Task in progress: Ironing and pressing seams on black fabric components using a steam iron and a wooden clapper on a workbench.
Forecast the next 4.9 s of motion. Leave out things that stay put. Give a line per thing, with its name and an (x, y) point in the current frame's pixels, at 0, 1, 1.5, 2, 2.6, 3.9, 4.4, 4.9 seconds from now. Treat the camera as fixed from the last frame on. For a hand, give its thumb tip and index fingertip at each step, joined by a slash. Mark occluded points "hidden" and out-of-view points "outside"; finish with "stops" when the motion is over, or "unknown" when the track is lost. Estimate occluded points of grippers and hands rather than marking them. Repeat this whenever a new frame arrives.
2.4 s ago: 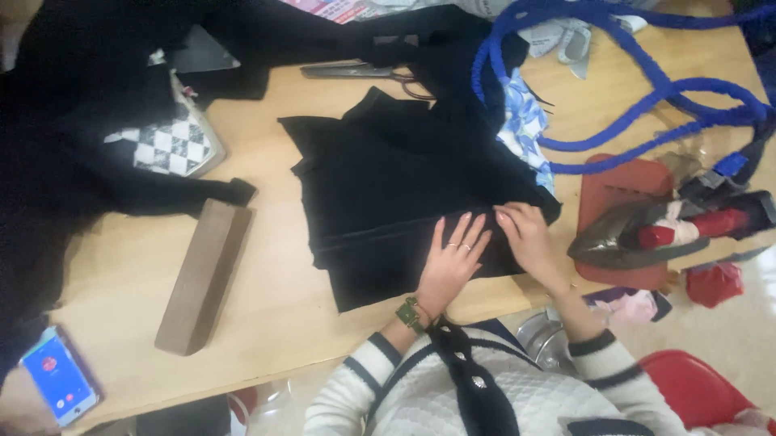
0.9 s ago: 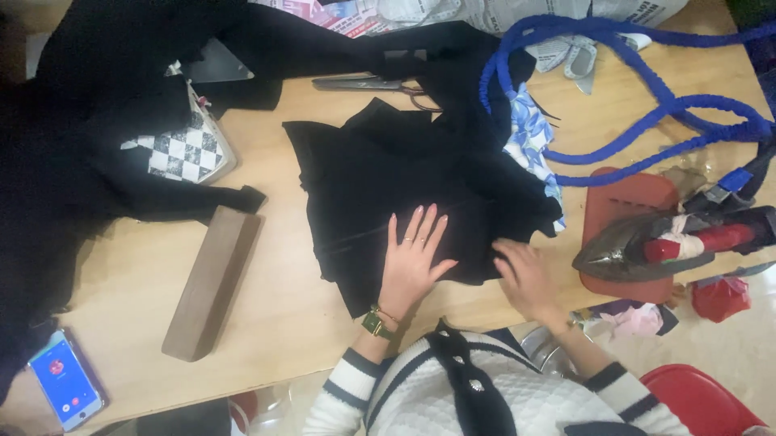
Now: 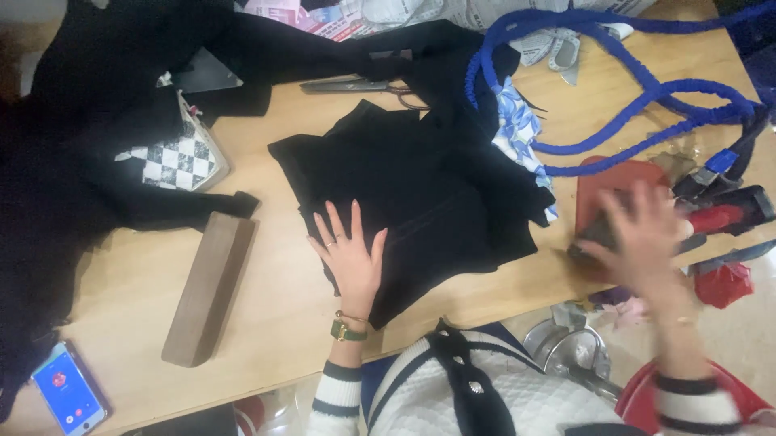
steam iron with red handle: (673, 228) (525, 219) (474, 225) (471, 230) (492, 222) (651, 227) (649, 227) (641, 229)
wooden clapper block: (209, 288) (209, 288) (209, 288) (209, 287) (209, 287) (359, 240) (408, 228) (184, 307)
left hand: (384, 227)/(356, 199) (387, 287)/(356, 260) (343, 283)/(317, 261) (238, 277)/(186, 274) (236, 275)/(186, 274) (387, 256)/(350, 219) (432, 242)/(405, 201) (215, 295)/(159, 295)
right hand: (578, 242)/(602, 193) (498, 223)/(516, 192) (450, 240)/(468, 211) (446, 247)/(465, 218) (465, 232)/(485, 203) (655, 204)/(655, 202) (638, 206)/(645, 190) (450, 244)/(457, 212)

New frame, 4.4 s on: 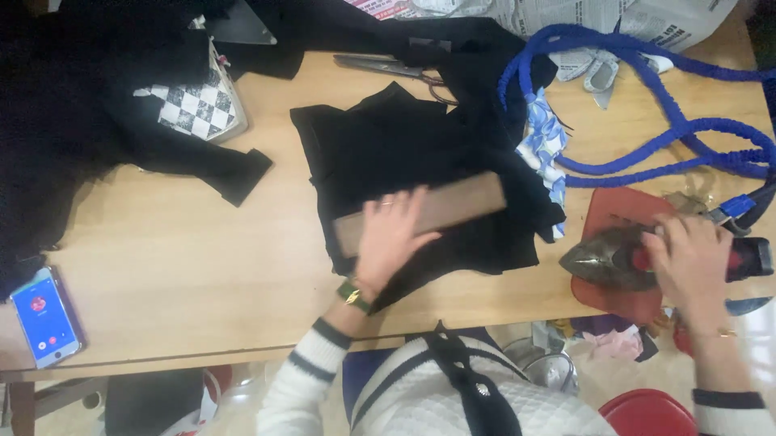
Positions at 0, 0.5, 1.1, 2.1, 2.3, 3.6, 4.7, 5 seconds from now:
black fabric garment piece: (415, 188) (415, 188) (415, 188) (418, 245) (420, 238) (456, 229) stops
steam iron with red handle: (655, 258) (647, 259) (647, 259) (647, 259) (647, 259) (647, 259) (658, 282) (583, 256)
wooden clapper block: (418, 214) (180, 252) (176, 245) stops
left hand: (440, 233)/(421, 187) (212, 246)/(156, 236) (319, 230)/(298, 210) (330, 218)/(311, 198) (328, 208)/(314, 186) (433, 253)/(417, 226) (492, 252)/(481, 217) (450, 253)/(426, 218)
right hand: (648, 235)/(658, 221) (457, 238)/(470, 208) (459, 234)/(484, 210) (512, 194)/(515, 190) (508, 193)/(507, 184) (492, 223)/(498, 212) (656, 290)/(645, 275) (571, 259)/(573, 224)

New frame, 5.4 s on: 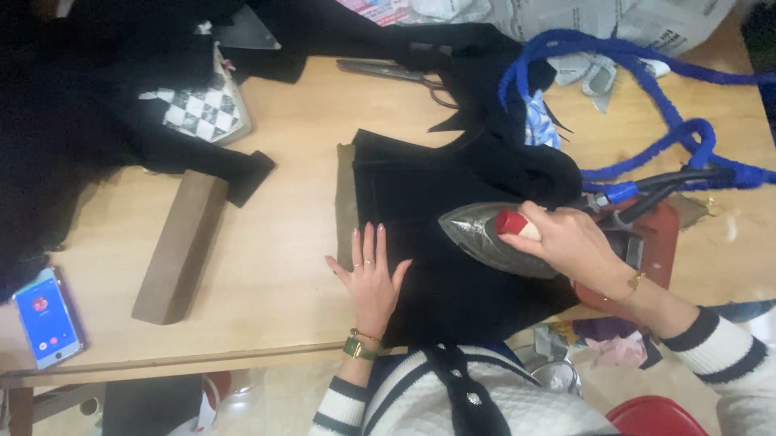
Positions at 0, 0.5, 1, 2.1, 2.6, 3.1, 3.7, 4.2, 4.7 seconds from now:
steam iron with red handle: (533, 239) (438, 240) (420, 239) (456, 238) (507, 237) (370, 248) (525, 242) (502, 238) (394, 242)
wooden clapper block: (181, 247) (181, 247) (180, 245) (178, 245) (181, 246) (202, 246) (309, 257) (308, 250) (273, 242)
left hand: (411, 259)/(384, 227) (303, 238)/(293, 220) (211, 223)/(164, 210) (209, 223)/(162, 211) (213, 222)/(163, 209) (235, 227)/(180, 211) (346, 269)/(322, 220) (344, 250)/(319, 206) (301, 245)/(245, 211)
right hand: (506, 240)/(521, 221) (398, 250)/(415, 225) (377, 246)/(396, 222) (425, 251)/(446, 222) (485, 243)/(507, 222) (314, 272)/(330, 236) (492, 242)/(512, 218) (466, 243)/(487, 218) (349, 277)/(351, 231)

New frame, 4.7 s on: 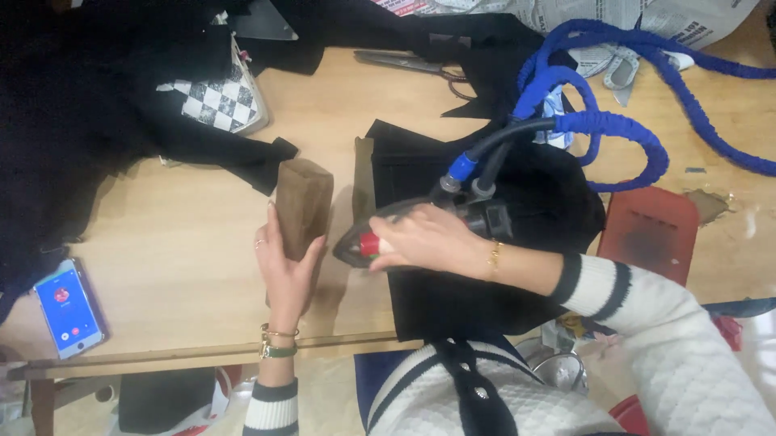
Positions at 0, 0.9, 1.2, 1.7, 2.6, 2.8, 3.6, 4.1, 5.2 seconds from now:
black fabric garment piece: (479, 228) (479, 228) (479, 228) (479, 228) (479, 228) (474, 233) (410, 236) (415, 233) (420, 229)
steam iron with red handle: (418, 236) (690, 263) (692, 240) (691, 237) (684, 236) stops
wooden clapper block: (298, 236) (419, 223) (419, 224) (353, 201) (244, 170) stops
left hand: (325, 239)/(270, 204) (452, 244)/(462, 196) (453, 243)/(461, 197) (388, 213)/(383, 163) (354, 173)/(332, 151) (389, 177)/(373, 174) (268, 183)/(266, 188) (303, 164)/(312, 164) (273, 162)/(252, 153)
right hand: (374, 271)/(375, 226) (679, 248)/(673, 243) (687, 232)/(696, 237) (692, 222)/(693, 213) (486, 325)/(486, 300) (496, 322)/(492, 312) (535, 201)/(543, 188) (539, 174)/(547, 170) (571, 166)/(586, 162)

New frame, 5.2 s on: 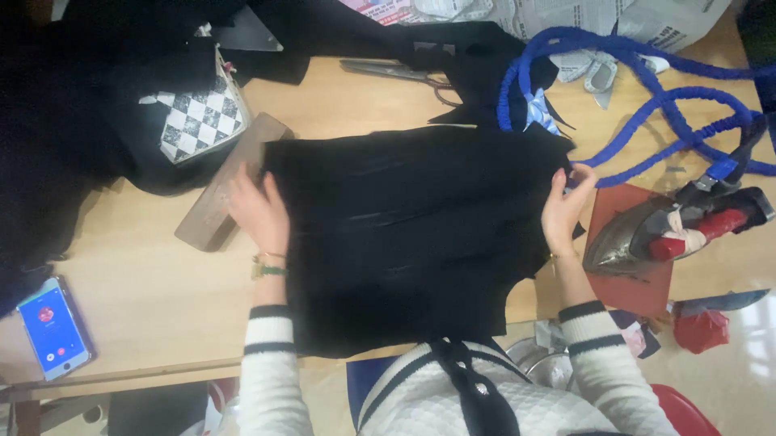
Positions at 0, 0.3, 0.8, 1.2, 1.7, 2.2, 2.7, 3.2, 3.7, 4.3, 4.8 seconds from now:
steam iron with red handle: (669, 233) (669, 233) (669, 233) (669, 233) (676, 232) (654, 243) (533, 218) (441, 226) (493, 229) (408, 229) (533, 228)
left hand: (265, 174)/(243, 165) (407, 227)/(403, 213) (439, 239)/(427, 216) (513, 237)/(499, 208) (494, 232)/(473, 204) (412, 239)/(383, 216) (376, 247)/(353, 222) (352, 251)/(334, 229) (337, 264)/(322, 247) (259, 175)/(223, 161) (264, 174)/(227, 161)
right hand: (562, 170)/(576, 166) (456, 219)/(444, 212) (538, 216)/(527, 194) (488, 291)/(489, 275) (668, 268)/(678, 213) (645, 254)/(645, 232) (510, 222)/(522, 200) (396, 235)/(406, 204) (460, 235)/(476, 208) (354, 239)/(366, 206) (506, 222)/(519, 194)

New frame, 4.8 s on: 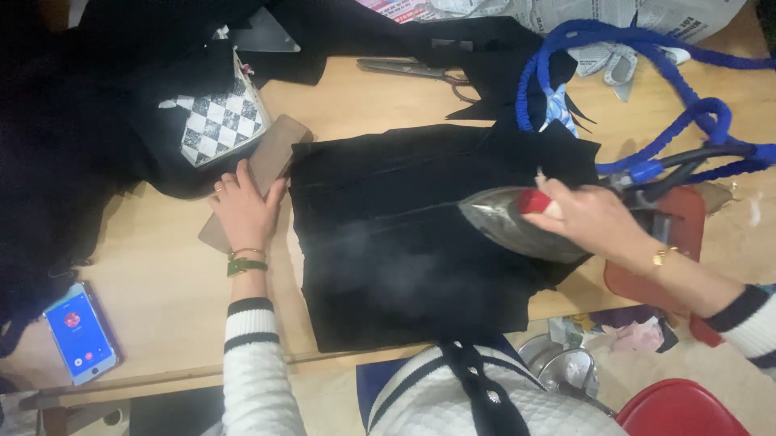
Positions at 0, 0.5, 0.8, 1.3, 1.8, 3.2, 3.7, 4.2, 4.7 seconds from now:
steam iron with red handle: (555, 223) (458, 231) (422, 237) (538, 227) (432, 241) (687, 253) (685, 254) (679, 258) (679, 258)
wooden clapper block: (255, 184) (255, 186) (255, 186) (233, 193) (248, 225) (426, 220) (243, 217) (195, 203) (197, 203)
left hand: (283, 175)/(245, 163) (294, 176)/(246, 161) (292, 178)/(246, 162) (265, 185)/(220, 155) (274, 222)/(218, 192) (449, 237)/(450, 189) (274, 212)/(231, 176) (225, 190)/(182, 165) (365, 201)/(358, 213)
right hand: (528, 218)/(540, 189) (405, 247)/(409, 203) (367, 255)/(372, 220) (506, 227)/(519, 199) (378, 246)/(386, 211) (672, 247)/(678, 234) (680, 241)/(689, 213) (440, 287)/(439, 263) (444, 274)/(436, 266)

